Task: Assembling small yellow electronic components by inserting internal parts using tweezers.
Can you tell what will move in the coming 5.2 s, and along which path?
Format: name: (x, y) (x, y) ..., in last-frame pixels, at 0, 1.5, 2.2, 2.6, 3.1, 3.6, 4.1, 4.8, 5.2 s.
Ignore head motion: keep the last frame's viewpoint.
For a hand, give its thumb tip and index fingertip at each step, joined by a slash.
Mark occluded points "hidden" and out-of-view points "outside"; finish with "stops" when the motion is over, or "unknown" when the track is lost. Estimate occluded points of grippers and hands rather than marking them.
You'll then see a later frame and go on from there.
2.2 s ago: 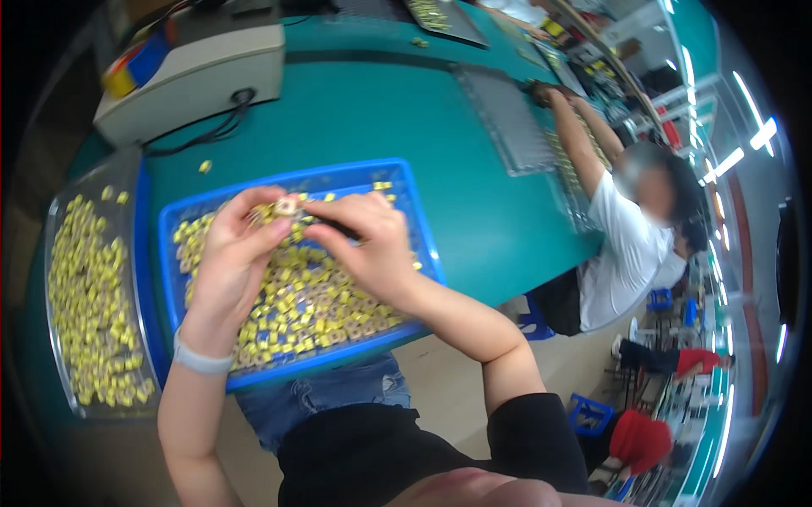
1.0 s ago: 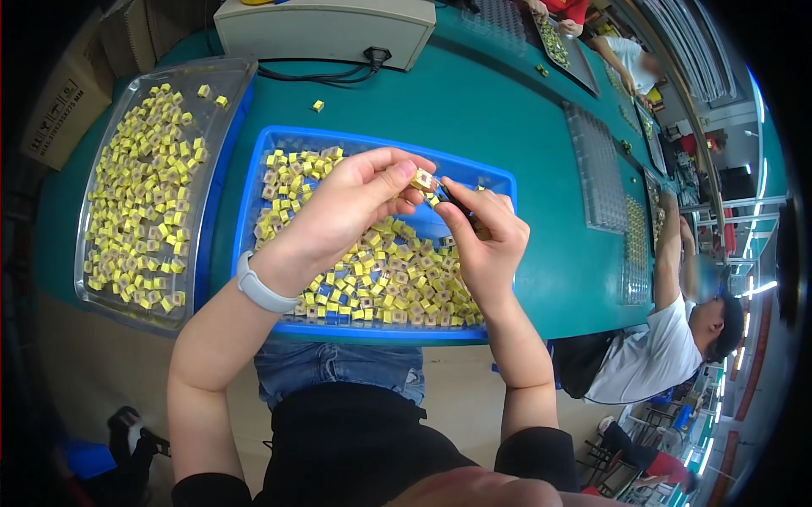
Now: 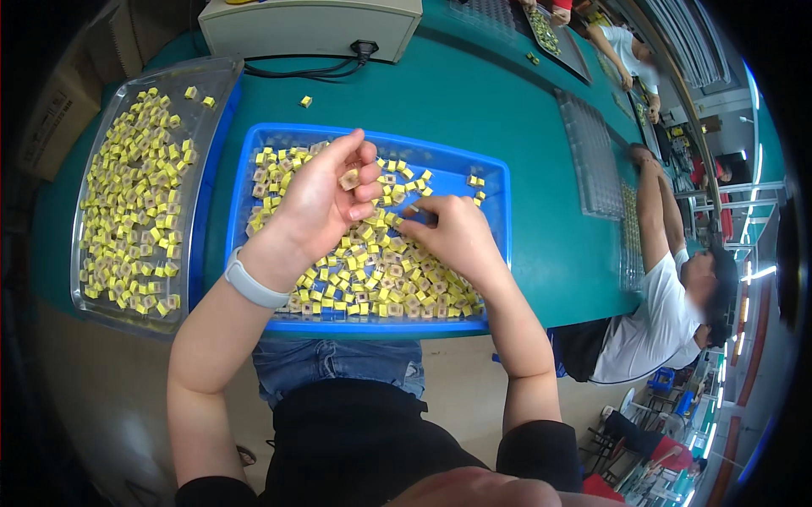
black metal tweezers: (420, 217) (478, 196) (440, 190) (441, 196) (441, 197) (438, 200) (428, 210) (470, 201) (466, 180)
small yellow component: (349, 179) hidden (361, 169) (366, 177) (376, 200) (374, 204) (363, 196) (379, 209) hidden
small yellow component: hidden (431, 198) (402, 168) (408, 178) (403, 179) (399, 182) (376, 168) (369, 169) (365, 170)
small yellow component: hidden hidden hidden hidden hidden hidden hidden (421, 189) (413, 168)
left hand: (359, 134)/(371, 157) (413, 182)/(415, 202) (398, 159)/(407, 160) (405, 169)/(413, 169) (397, 150)/(409, 178) (398, 153)/(406, 182) (377, 136)/(396, 162) (411, 173)/(420, 188) (404, 163)/(414, 164)
right hand: (411, 221)/(420, 212) (440, 191)/(435, 201) (426, 195)/(430, 183) (422, 200)/(433, 185) (421, 202)/(432, 187) (419, 207)/(429, 193) (412, 221)/(424, 208) (431, 196)/(432, 190) (447, 183)/(447, 173)

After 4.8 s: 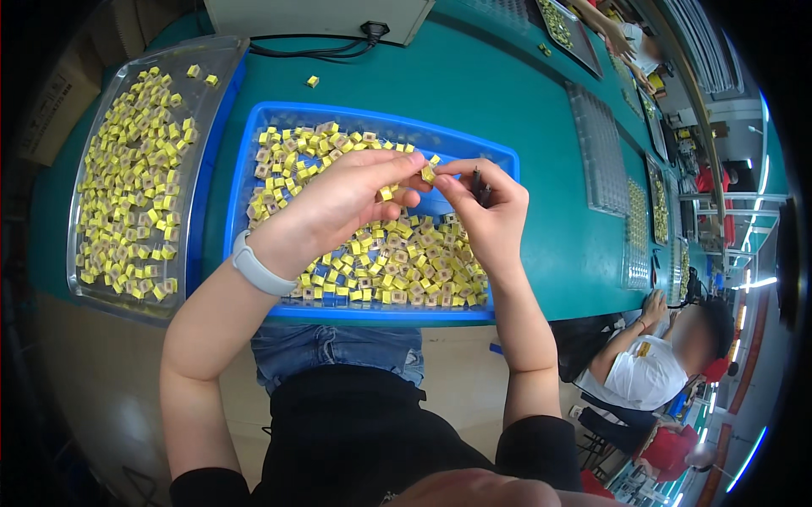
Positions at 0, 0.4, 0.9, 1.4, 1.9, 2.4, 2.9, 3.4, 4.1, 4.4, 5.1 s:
black metal tweezers: (480, 188) (477, 167) (460, 179) (457, 181) (455, 189) (455, 190) (456, 189) (455, 193) (426, 206) (413, 212) (418, 210)
small yellow component: (376, 151) (372, 152) (376, 154) (392, 166) (393, 172) (393, 173) (393, 173) (395, 177) hidden hidden hidden
small yellow component: (429, 174) (423, 151) (430, 155) (412, 156) (414, 163) (415, 164) (414, 164) (415, 170) hidden hidden hidden
left hand: (420, 157)/(428, 173) (413, 146)/(423, 147) (418, 151)/(427, 144) (407, 132)/(426, 152) (412, 135)/(426, 164) (412, 135)/(426, 167) (412, 136)/(424, 167) (413, 140)/(425, 170) (366, 113)/(378, 124) (358, 121)/(370, 126) (367, 123)/(373, 135)
right hand: (439, 181)/(440, 175) (457, 168)/(457, 158) (435, 178)/(449, 166) (435, 182)/(446, 169) (428, 190)/(441, 176) (427, 189)/(441, 177) (426, 190)/(441, 173) (427, 191)/(441, 176) (425, 215)/(424, 209) (422, 227)/(411, 211) (425, 225)/(422, 217)

